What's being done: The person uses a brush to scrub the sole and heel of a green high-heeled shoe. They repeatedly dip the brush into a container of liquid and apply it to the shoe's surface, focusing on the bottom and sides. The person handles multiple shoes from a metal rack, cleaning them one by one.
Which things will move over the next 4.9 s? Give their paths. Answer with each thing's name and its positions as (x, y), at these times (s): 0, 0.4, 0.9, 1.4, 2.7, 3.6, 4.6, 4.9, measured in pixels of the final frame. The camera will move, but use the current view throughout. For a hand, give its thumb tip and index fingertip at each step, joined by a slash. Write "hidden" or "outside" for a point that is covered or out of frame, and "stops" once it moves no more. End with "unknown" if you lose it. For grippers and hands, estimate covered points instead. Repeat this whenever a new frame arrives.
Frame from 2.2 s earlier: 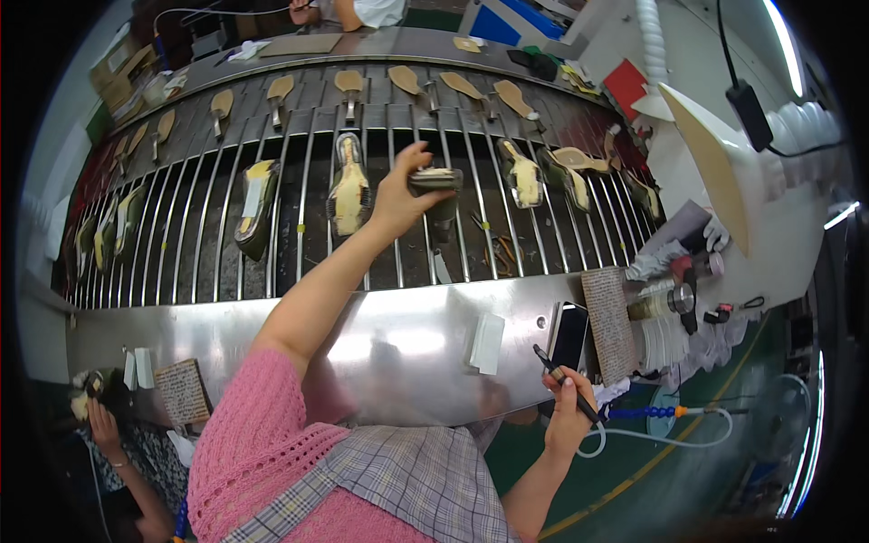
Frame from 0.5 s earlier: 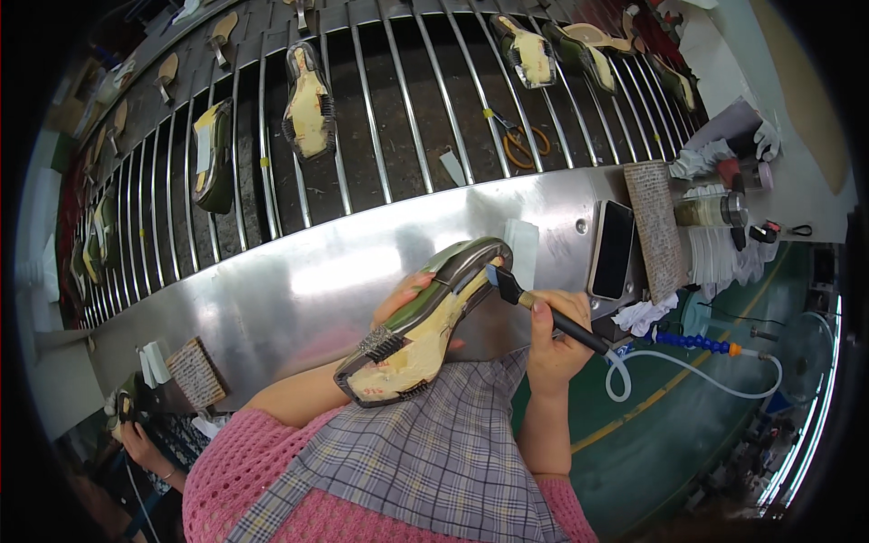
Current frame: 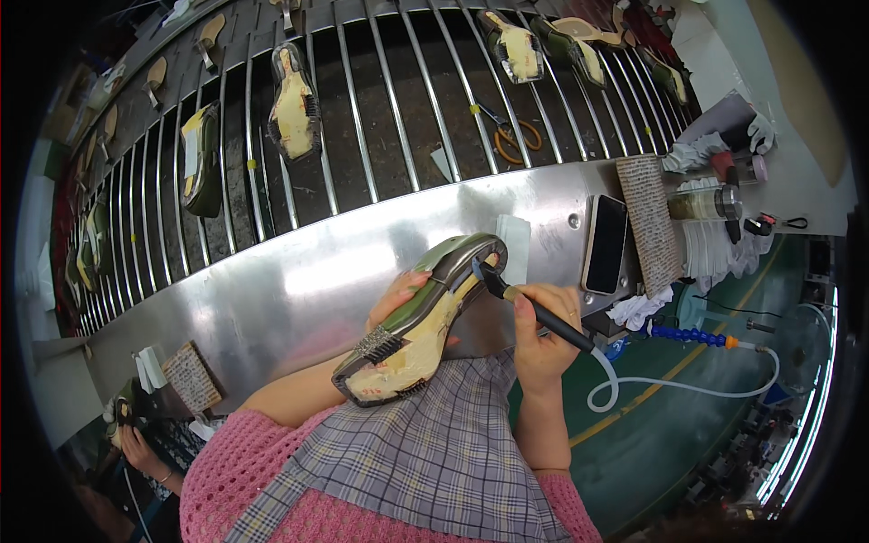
green shoe on a last: (421, 320) (423, 320) (428, 320) (437, 320) (478, 316) (510, 310) (491, 292) (484, 283)
black brush with hose: (532, 307) (535, 310) (528, 323) (537, 326) (552, 393) (560, 417) (546, 443) (558, 426)
left hand: (457, 342)/(409, 287) (458, 336)/(414, 288) (462, 334)/(425, 291) (464, 332)/(435, 294) (502, 315)/(492, 264) (527, 310)/(521, 250) (512, 277)/(511, 227) (519, 304)/(523, 252)
right hand: (511, 298)/(521, 293) (513, 300)/(524, 293) (513, 314)/(514, 316) (516, 318)/(524, 311) (521, 392)/(552, 370) (532, 410)/(561, 393) (518, 431)/(542, 409) (540, 427)/(556, 393)

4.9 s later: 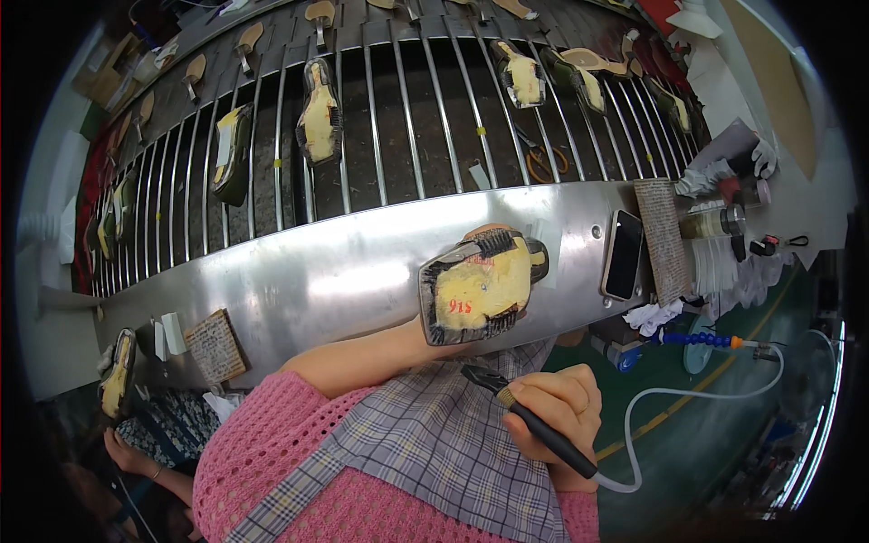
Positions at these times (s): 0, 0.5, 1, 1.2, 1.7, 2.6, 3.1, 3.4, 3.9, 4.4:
green shoe on a last: (481, 286) (507, 279) (520, 313) (532, 319) (547, 321) (578, 308) (584, 287) (584, 285) stops
black brush with hose: (530, 419) (629, 351) (650, 368) (660, 364) (659, 390) (691, 374) (645, 387) (651, 377) (620, 403) (639, 381)
left hand: (512, 309)/(519, 260) (494, 276)/(512, 263) (507, 330)/(514, 308) (516, 342)/(524, 316) (539, 338)/(545, 315) (592, 310)/(596, 295) (606, 255)/(609, 262) (601, 237)/(606, 263) (599, 226)/(603, 258) (603, 225)/(607, 259)
right hand: (511, 417)/(531, 387) (609, 341)/(619, 328) (618, 366)/(642, 345) (632, 363)/(652, 340) (632, 394)/(652, 366) (662, 378)/(681, 350) (618, 384)/(646, 367) (624, 374)/(646, 357) (590, 404)/(616, 379) (603, 379)/(631, 358)

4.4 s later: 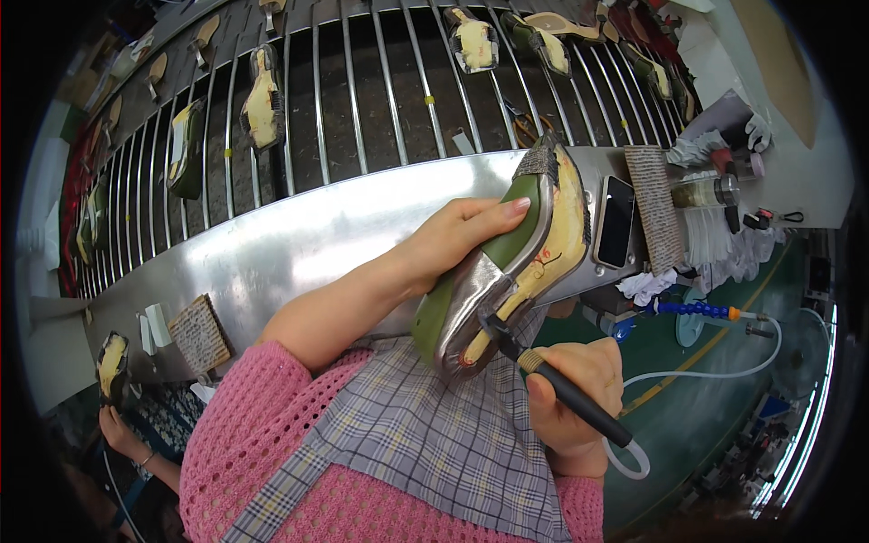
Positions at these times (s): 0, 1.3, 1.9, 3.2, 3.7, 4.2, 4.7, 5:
green shoe on a last: (505, 261) (507, 307) (526, 286) (530, 260) (520, 217) (567, 211) (577, 217) (581, 224)
black brush with hose: (554, 380) (632, 324) (660, 258) (690, 276) (608, 217) (649, 270) (632, 293) (655, 262)
white rectangular strip: hidden (548, 206) (548, 206) hidden (577, 213) (623, 252) (624, 233) (633, 245)
left hand: (520, 200)/(532, 236) (534, 245)/(547, 276) (532, 231)/(552, 258) (518, 205)/(544, 219) (490, 168)/(529, 182) (534, 165)/(562, 181) (549, 175)/(567, 178) (552, 181)/(574, 200)
right hand: (513, 374)/(544, 354) (599, 322)/(609, 305) (641, 260)/(640, 257) (686, 265)/(681, 256) (605, 208)/(595, 212) (652, 258)/(635, 262) (605, 278)/(626, 271) (627, 260)/(643, 253)

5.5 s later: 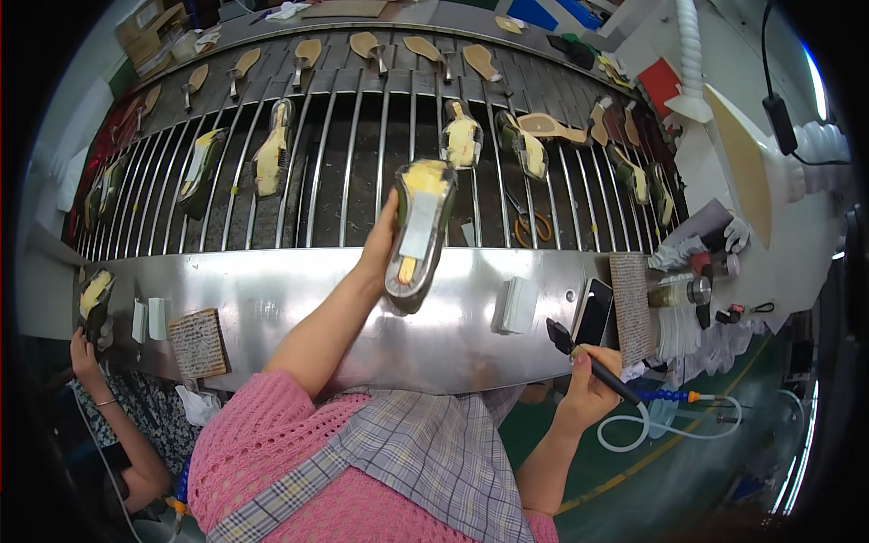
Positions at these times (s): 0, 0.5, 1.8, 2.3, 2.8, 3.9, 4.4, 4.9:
green shoe on a last: (420, 233) (386, 142) (374, 135) stops
black brush with hose: (593, 364) (562, 343) (473, 297) (432, 321) (474, 283) (506, 286) (455, 265) (469, 307)
white rectangular strip: (420, 225) (387, 160) (369, 127) stops
corrugated cardboard sheet: (631, 308) (631, 308) (414, 289) (409, 292) (420, 280) stops
left hand: (395, 192)/(434, 200) (344, 90)/(378, 102) (399, 240)/(397, 209) (399, 264)/(405, 236) (404, 211)/(397, 198) (409, 207)/(398, 216) (412, 206)/(402, 214) (416, 207)/(404, 213)
right hand: (575, 352)/(582, 351) (550, 336)/(556, 333) (459, 295)/(463, 277) (429, 320)/(426, 311) (454, 280)/(458, 269) (492, 277)/(488, 278) (451, 257)/(455, 255) (457, 296)/(463, 299)

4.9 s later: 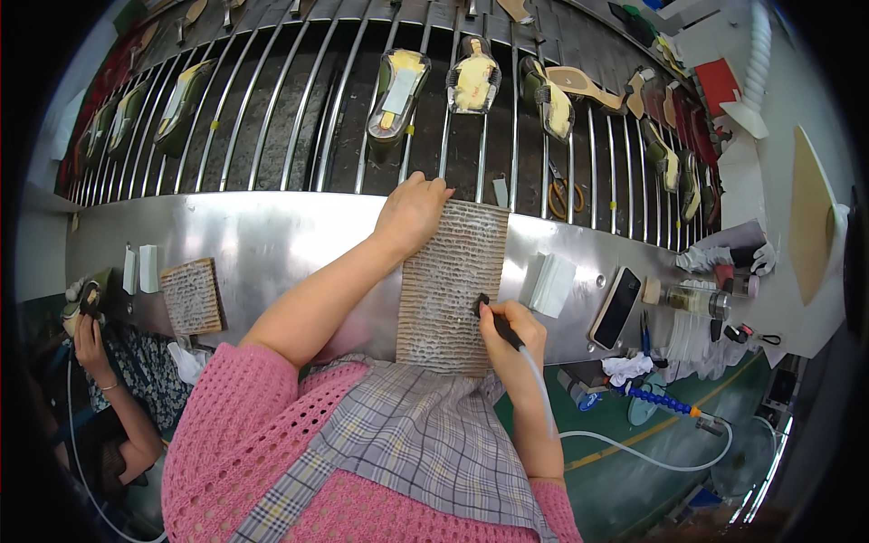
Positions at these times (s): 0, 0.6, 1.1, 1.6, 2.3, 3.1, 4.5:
green shoe on a last: (549, 102) (549, 102) (549, 102) (549, 102) (549, 102) (538, 111) (500, 315)
black brush with hose: (500, 323) (507, 326) (627, 301) (623, 442) (624, 408) (617, 360) (582, 340)
corrugated cardboard sheet: (452, 286) (452, 288) (458, 273) (667, 291) (671, 310) stops
left hand: (449, 192)/(435, 198) (447, 193)/(433, 198) (417, 154)/(408, 174) (638, 175)/(634, 193) (650, 219)/(649, 188) (565, 132)/(517, 91) (515, 342)/(508, 282)
right hand: (487, 308)/(494, 313) (497, 312)/(502, 315) (625, 293)/(621, 284) (622, 437)/(622, 430) (622, 401)/(622, 395) (610, 360)/(619, 350) (567, 326)/(575, 323)

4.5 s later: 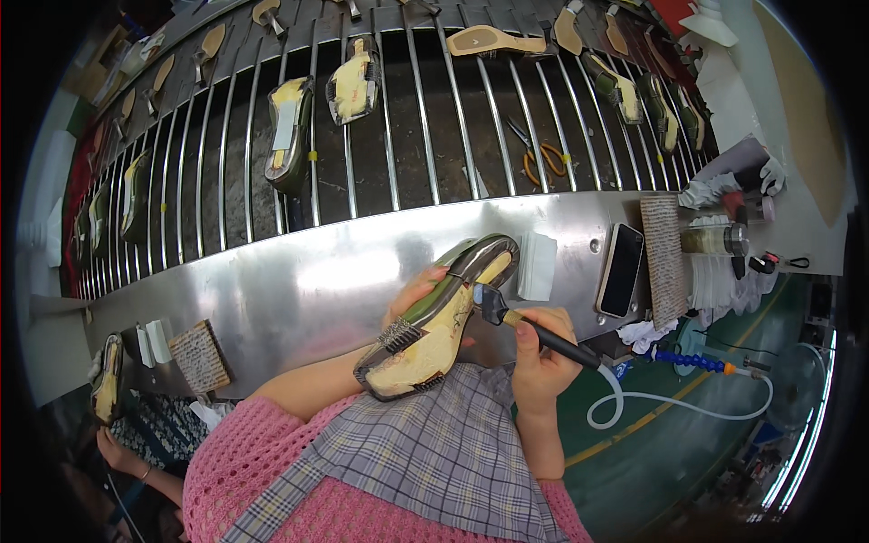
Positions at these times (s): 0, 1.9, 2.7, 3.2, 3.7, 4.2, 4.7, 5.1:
green shoe on a last: (436, 319) (461, 315) (468, 315) (480, 318) (507, 315) (519, 315) (533, 317) (542, 313)
black brush with hose: (536, 330) (554, 313) (557, 328) (547, 391) (560, 392) (573, 408) (605, 391) (591, 413)
left hand: (471, 342)/(432, 283) (489, 337)/(456, 292) (494, 336)/(468, 291) (502, 336)/(490, 283) (524, 320)/(521, 267) (532, 313)/(537, 264) (543, 310)/(556, 265) (554, 306)/(560, 254)
right hand: (513, 318)/(524, 311) (533, 315)/(539, 306) (540, 330)/(544, 317) (523, 389)/(546, 369) (533, 387)/(565, 367) (541, 403)/(568, 381) (573, 387)/(602, 370) (566, 410)/(589, 388)

